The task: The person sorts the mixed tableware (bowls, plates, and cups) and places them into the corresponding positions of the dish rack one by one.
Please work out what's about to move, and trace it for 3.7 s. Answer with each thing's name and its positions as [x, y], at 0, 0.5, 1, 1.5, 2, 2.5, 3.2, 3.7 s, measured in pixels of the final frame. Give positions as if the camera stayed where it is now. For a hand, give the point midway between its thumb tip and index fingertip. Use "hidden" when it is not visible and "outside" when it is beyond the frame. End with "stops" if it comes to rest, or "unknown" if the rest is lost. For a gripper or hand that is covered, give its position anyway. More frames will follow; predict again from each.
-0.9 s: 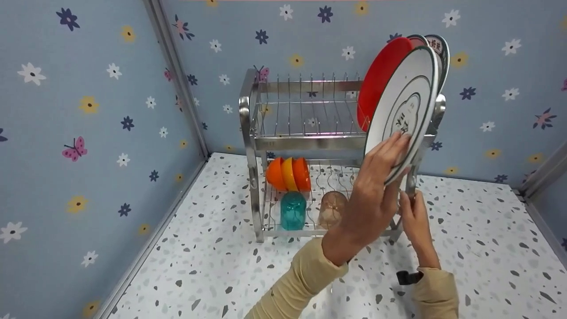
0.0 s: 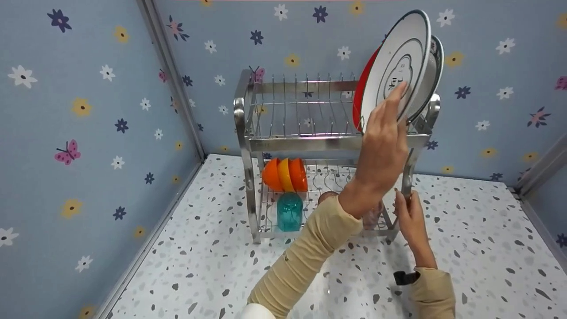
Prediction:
white plate with green rim: [396, 74] [375, 75] [372, 77] [366, 80] [363, 83] [368, 84] stops
left hand: [397, 97] [378, 85] [376, 89] [369, 86] [365, 92] [371, 98] [377, 100] [374, 110]

